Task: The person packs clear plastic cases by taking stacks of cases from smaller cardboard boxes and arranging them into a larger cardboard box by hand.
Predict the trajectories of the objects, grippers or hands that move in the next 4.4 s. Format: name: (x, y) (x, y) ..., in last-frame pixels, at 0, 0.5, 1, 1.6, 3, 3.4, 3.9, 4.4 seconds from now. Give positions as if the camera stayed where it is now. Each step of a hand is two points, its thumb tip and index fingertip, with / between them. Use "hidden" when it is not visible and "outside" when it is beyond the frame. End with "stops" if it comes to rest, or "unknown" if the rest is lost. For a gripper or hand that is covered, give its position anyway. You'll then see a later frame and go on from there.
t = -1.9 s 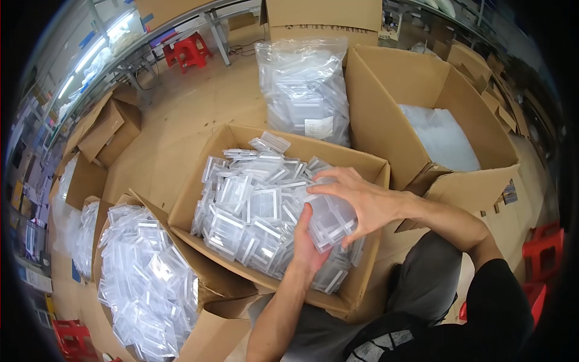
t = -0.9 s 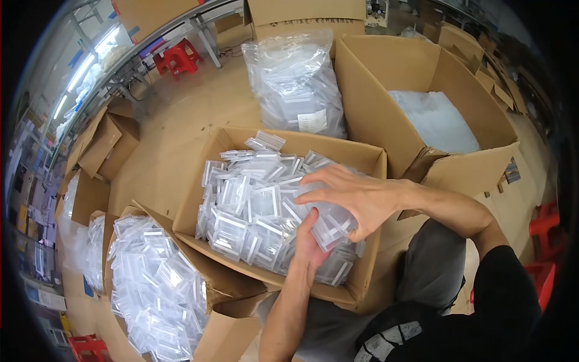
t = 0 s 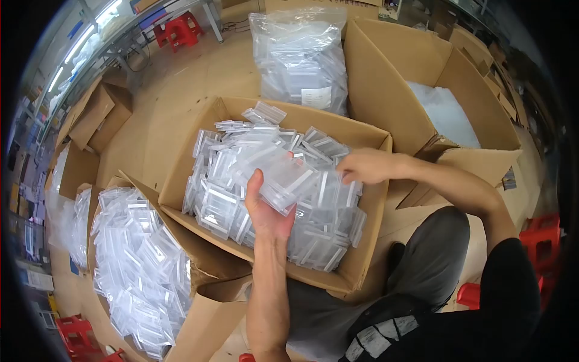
stack of clear plastic cases: (282, 181) (295, 183) (327, 184) (329, 189) (468, 74) (481, 96) (471, 91) (476, 99)
clear plastic case: (337, 190) (322, 158) hidden hidden hidden hidden hidden hidden
left hand: (250, 170)/(274, 151) (278, 175)/(292, 162) (304, 172)/(322, 161) (322, 184)/(334, 165) (475, 67)/(459, 62) (487, 101)/(477, 87) (477, 88)/(466, 83) (483, 99)/(472, 91)
right hand: (347, 183)/(347, 176) (338, 159)/(320, 131) (347, 207)/(318, 145) (355, 216)/(303, 140) (472, 85)/(463, 67) (486, 103)/(475, 82) (473, 262)/(459, 249) (463, 254)/(460, 250)

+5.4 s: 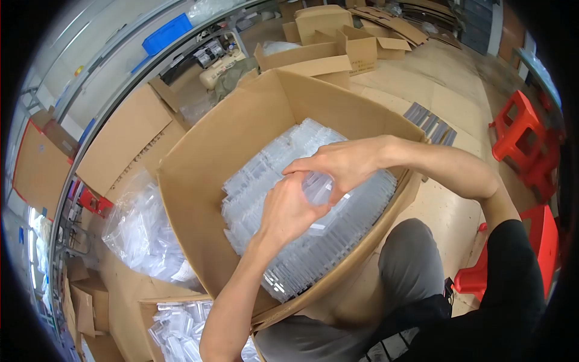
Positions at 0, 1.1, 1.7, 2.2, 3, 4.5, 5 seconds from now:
stack of clear plastic cases: (317, 190) (249, 160) (255, 160) (253, 156) (251, 165) (307, 153) (385, 195)
left hand: (325, 207)/(310, 181) (211, 159)/(236, 145) (254, 155)/(247, 147) (225, 155)/(249, 139) (217, 160)/(234, 149) (331, 166)/(303, 140) (402, 214)/(383, 175)
right hand: (337, 200)/(292, 172) (260, 175)/(260, 160) (266, 178)/(254, 146) (261, 182)/(250, 143) (267, 182)/(257, 154) (349, 161)/(289, 127) (416, 209)/(378, 163)

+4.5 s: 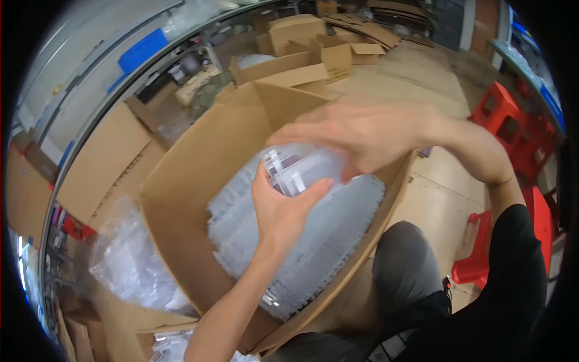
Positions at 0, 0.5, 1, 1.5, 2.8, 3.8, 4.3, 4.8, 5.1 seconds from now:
stack of clear plastic cases: (302, 168) (385, 204) (387, 201) (388, 202) (316, 149) (274, 154) (402, 184) (407, 174) (411, 186)
left hand: (329, 180)/(295, 154) (402, 220)/(379, 184) (400, 217)/(375, 171) (361, 182)/(378, 177) (296, 136)/(322, 129) (271, 160)/(274, 147) (408, 213)/(387, 157) (416, 196)/(399, 167) (418, 196)/(402, 173)
right hand: (347, 173)/(283, 142) (417, 213)/(377, 173) (414, 214)/(379, 167) (414, 209)/(387, 177) (332, 168)/(313, 149) (275, 156)/(260, 146) (427, 196)/(392, 152) (427, 188)/(399, 163) (429, 197)/(403, 157)

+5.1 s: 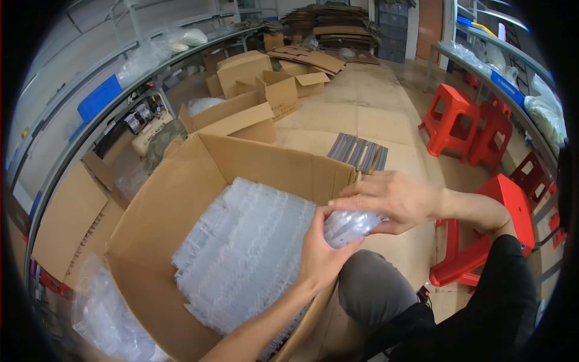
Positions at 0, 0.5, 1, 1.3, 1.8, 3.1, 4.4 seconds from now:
stack of clear plastic cases: (351, 226) (356, 209) (351, 220) (356, 211) (347, 214) (229, 216) (228, 215)
left hand: (361, 233)/(341, 213) (356, 229)/(338, 205) (360, 234)/(339, 201) (357, 231)/(336, 199) (355, 230)/(338, 204) (220, 212)/(224, 220) (224, 215)/(223, 218)
right hand: (372, 232)/(334, 203) (369, 234)/(372, 158) (377, 230)/(352, 203) (366, 230)/(357, 175) (371, 228)/(345, 199) (223, 220)/(228, 207) (219, 211)/(217, 208)

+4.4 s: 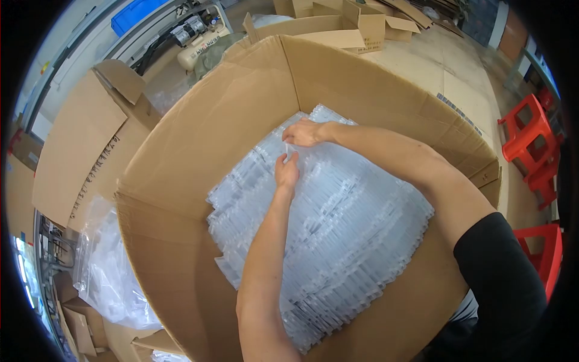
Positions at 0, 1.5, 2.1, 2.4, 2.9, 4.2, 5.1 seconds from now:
left hand: (296, 152)/(290, 154) outside outside outside outside outside outside
right hand: (289, 145)/(284, 140) outside (228, 361)/outside outside outside outside outside

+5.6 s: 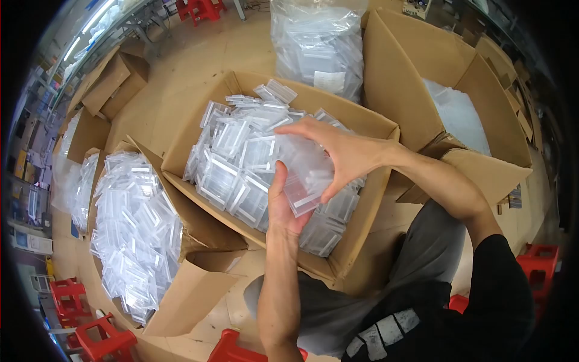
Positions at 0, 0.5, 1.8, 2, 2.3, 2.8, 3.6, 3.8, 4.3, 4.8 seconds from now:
stack of clear plastic cases: (304, 177) (301, 176) (281, 167) (278, 174) (277, 170) (297, 156) (292, 163) (264, 167) (281, 165) (308, 163)
left hand: (274, 159)/(308, 150) (273, 159)/(294, 148) (261, 163)/(274, 143) (259, 168)/(275, 150) (264, 163)/(276, 145) (291, 159)/(298, 141) (261, 166)/(278, 142) (236, 173)/(257, 143) (267, 159)/(279, 141) (296, 159)/(304, 143)
right hand: (325, 197)/(280, 137) (321, 188)/(288, 132) (323, 135)/(323, 131) (322, 144)/(320, 140) (350, 106)/(339, 94) (333, 172)/(320, 131) (325, 139)/(305, 94) (343, 139)/(343, 136) (339, 109)/(329, 79) (327, 154)/(319, 121)

